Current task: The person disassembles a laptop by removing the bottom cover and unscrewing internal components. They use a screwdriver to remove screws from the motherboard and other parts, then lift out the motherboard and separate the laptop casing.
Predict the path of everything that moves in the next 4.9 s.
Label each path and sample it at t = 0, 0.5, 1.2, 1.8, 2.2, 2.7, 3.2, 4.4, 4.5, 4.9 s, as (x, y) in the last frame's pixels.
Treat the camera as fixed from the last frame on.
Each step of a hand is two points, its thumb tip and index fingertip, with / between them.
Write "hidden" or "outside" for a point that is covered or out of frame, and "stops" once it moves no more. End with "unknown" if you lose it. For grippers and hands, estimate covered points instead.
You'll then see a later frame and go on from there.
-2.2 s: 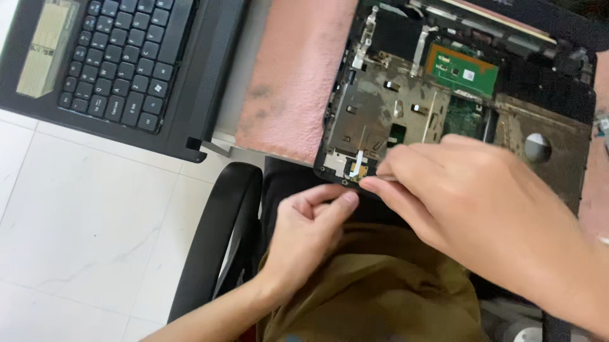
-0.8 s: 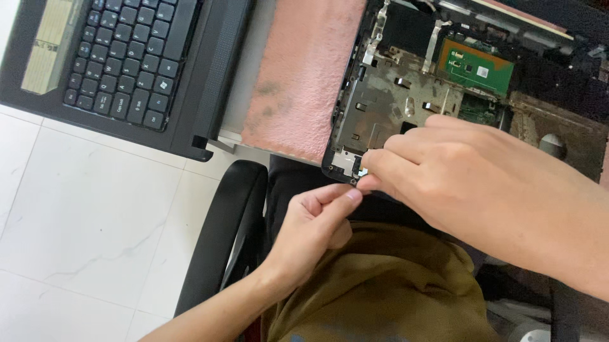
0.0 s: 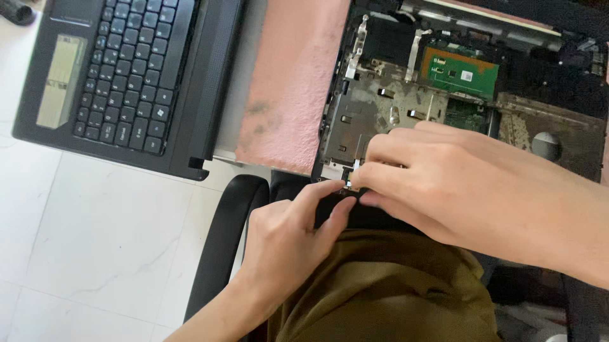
small metal screwdriver: hidden hidden (494, 182) (482, 180) (507, 154) (473, 49) (441, 31) (361, 196) (359, 193) (354, 192)
small yellow board with white ribbon cable: (353, 176) (353, 176) (353, 176) (353, 176) (353, 176) (353, 176) (353, 176) (353, 176) (353, 176) (352, 161)
left hand: (348, 206)/(340, 187) (350, 197)/(355, 194) (347, 195)/(339, 187) (339, 189)/(334, 186) (354, 139)/(347, 149) (353, 22)/(346, 40) (307, 33)/(306, 43) (286, 27)/outside (278, 19)/outside (323, 70)/outside
right hand: (372, 209)/(372, 200) (410, 196)/(386, 196) (534, 194)/(512, 185) (520, 189)/(497, 178) (527, 168)/(510, 147) (475, 70)/(444, 47) (443, 54)/(421, 21) (353, 202)/(349, 180) (356, 197)/(349, 177) (352, 187)/(347, 171)

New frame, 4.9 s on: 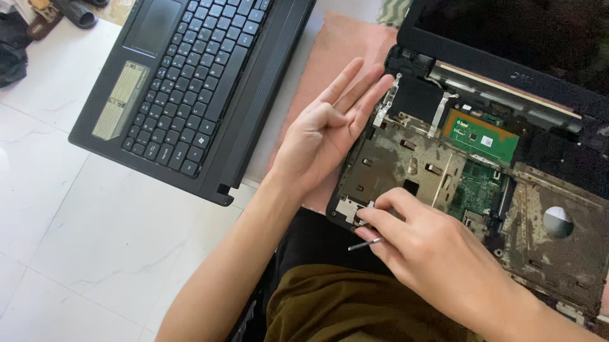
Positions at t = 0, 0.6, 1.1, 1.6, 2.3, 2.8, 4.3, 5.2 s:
small metal screwdriver: (365, 244) (394, 290) (415, 277) (410, 291) (432, 273) (449, 262) (451, 254) (426, 268)
small yellow board with white ribbon cable: (367, 213) (375, 219) (391, 215) (381, 223) (384, 223) (385, 222) (395, 205) (393, 214)
left hand: (351, 128)/(362, 68) (387, 154)/(385, 156) (366, 191)/(364, 179) (357, 192)/(353, 187) (375, 205)/(364, 188) (367, 236)/(364, 217) (374, 200)/(373, 195) (366, 218)/(367, 217)
right hand: (364, 239)/(361, 223) (384, 255)/(385, 239) (409, 237)/(412, 227) (394, 257)/(395, 243) (429, 248)/(402, 227) (421, 237)/(407, 228) (397, 250)/(421, 193) (398, 269)/(421, 230)

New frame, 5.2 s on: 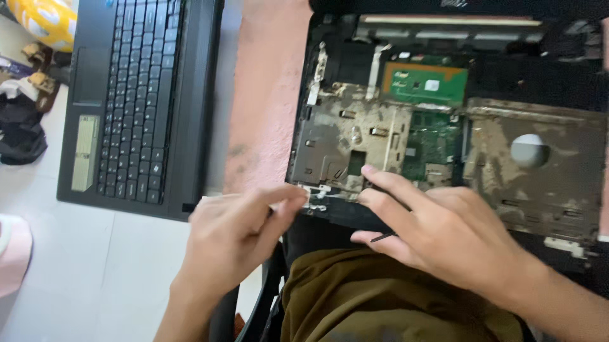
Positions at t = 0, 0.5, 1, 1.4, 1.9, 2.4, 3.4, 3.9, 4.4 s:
small metal screwdriver: (383, 237) hidden hidden hidden (557, 102) (466, 105) (456, 97) (451, 106) (458, 91)
small yellow board with white ribbon cable: (328, 193) (494, 183) outside outside hidden hidden hidden hidden hidden
left hand: (296, 205)/(295, 204) (427, 220)/(425, 216) (444, 183)/(439, 188) (405, 137)/(401, 88) (400, 125)/(403, 75) (382, 114)/(374, 112) (382, 96)/(374, 100) (384, 91)/(375, 89) (384, 81)/(382, 95)
right hand: (358, 243)/(368, 199) (461, 235)/(461, 204) outside outside (537, 114)/(535, 92) (475, 114)/(457, 101) (459, 114)/(444, 86) (469, 114)/(454, 91) (455, 107)/(457, 97)

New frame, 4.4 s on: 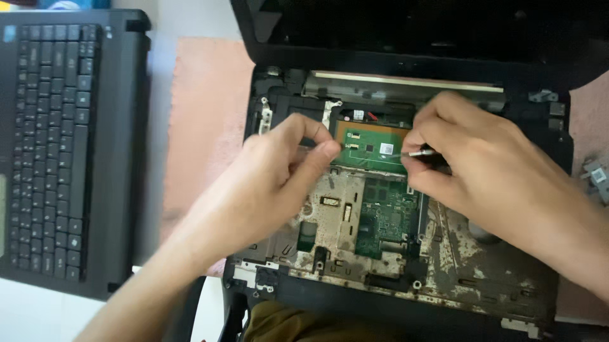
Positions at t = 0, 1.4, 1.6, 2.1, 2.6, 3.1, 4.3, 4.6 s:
small metal screwdriver: (415, 154) hidden (433, 174) (431, 150) (422, 156) (429, 151) outside hidden
green touchpad circuit board: (375, 147) (365, 156) (365, 156) (373, 148) (377, 146) (375, 146) outside outside
small dark flat metal piece: hidden (368, 241) hidden hidden hidden hidden (226, 170) (194, 157)
left hand: (331, 156)/(332, 166) (354, 260)/(362, 269) (333, 233)/(342, 238) (333, 222)/(339, 227) (335, 225)/(338, 227) (328, 221)/(336, 222) (224, 176)/(226, 179) (188, 169)/(194, 166)
right hand: (412, 172)/(414, 160) (375, 250)/(380, 233) (389, 197)/(391, 172) (396, 172)/(410, 137) (396, 194)/(419, 132) (394, 183)/(423, 151) outside (597, 251)/(591, 243)

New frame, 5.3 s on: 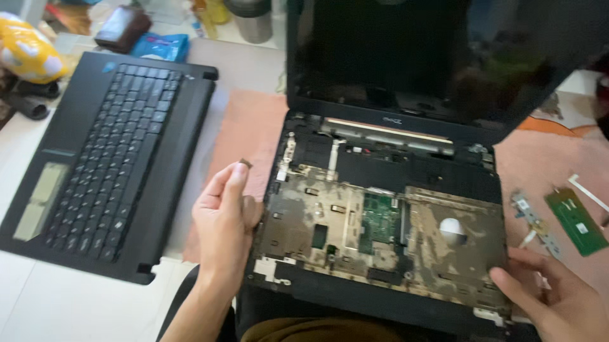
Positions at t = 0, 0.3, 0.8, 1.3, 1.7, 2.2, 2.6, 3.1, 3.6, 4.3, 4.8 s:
black laptop palmrest frame with metal plate: (381, 223) (301, 216) (127, 200) (121, 155) (117, 146) stops
black Dell laptop with hinged screen lid: (423, 59) (423, 59) (423, 59) (423, 59) (423, 59) (418, 47) (415, 38) (387, 141) (388, 155) stops
small dark flat metal piece: (245, 163) (201, 178) outside (51, 253) (71, 239) (96, 186) (164, 119) hidden hidden hidden hidden
left hand: (242, 173)/(251, 175) (196, 191)/(213, 193) outside (38, 264)/(43, 254) (54, 251)/(60, 245) (86, 197)/(85, 219) (158, 131)/(139, 158) (219, 28)/(220, 42) (342, 40)/(339, 51) (357, 15)/(357, 28) (333, 30)/(368, 40)

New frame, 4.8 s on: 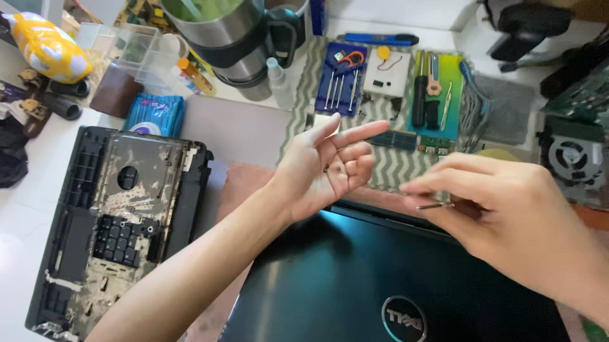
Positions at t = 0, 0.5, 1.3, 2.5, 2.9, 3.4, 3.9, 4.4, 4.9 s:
small metal screwdriver: (438, 205) (354, 217) (335, 214) (381, 104) (382, 110) (400, 102) (526, 160) outside outside
black Dell laptop with hinged screen lid: (395, 290) (395, 290) (395, 290) (395, 290) (395, 290) (395, 290) (395, 290) (392, 319) (368, 293)
tiny black screws: (333, 169) (329, 187) hidden (361, 109) (363, 117) (363, 113) hidden hidden hidden
left hand: (340, 122)/(384, 132) (332, 123)/(398, 148) (328, 138)/(368, 184) (250, 230)/(305, 231) (243, 230)/(302, 230) (238, 234)/(295, 232) (236, 281)/(262, 249) (268, 277)/(280, 230) (265, 249)/(281, 217)
right hand: (417, 215)/(407, 199) (349, 201)/(337, 197) (334, 205)/(319, 204) (368, 111)/(365, 106) (368, 115)/(365, 107) (383, 107)/(378, 100) (503, 175)/(499, 156) outside outside

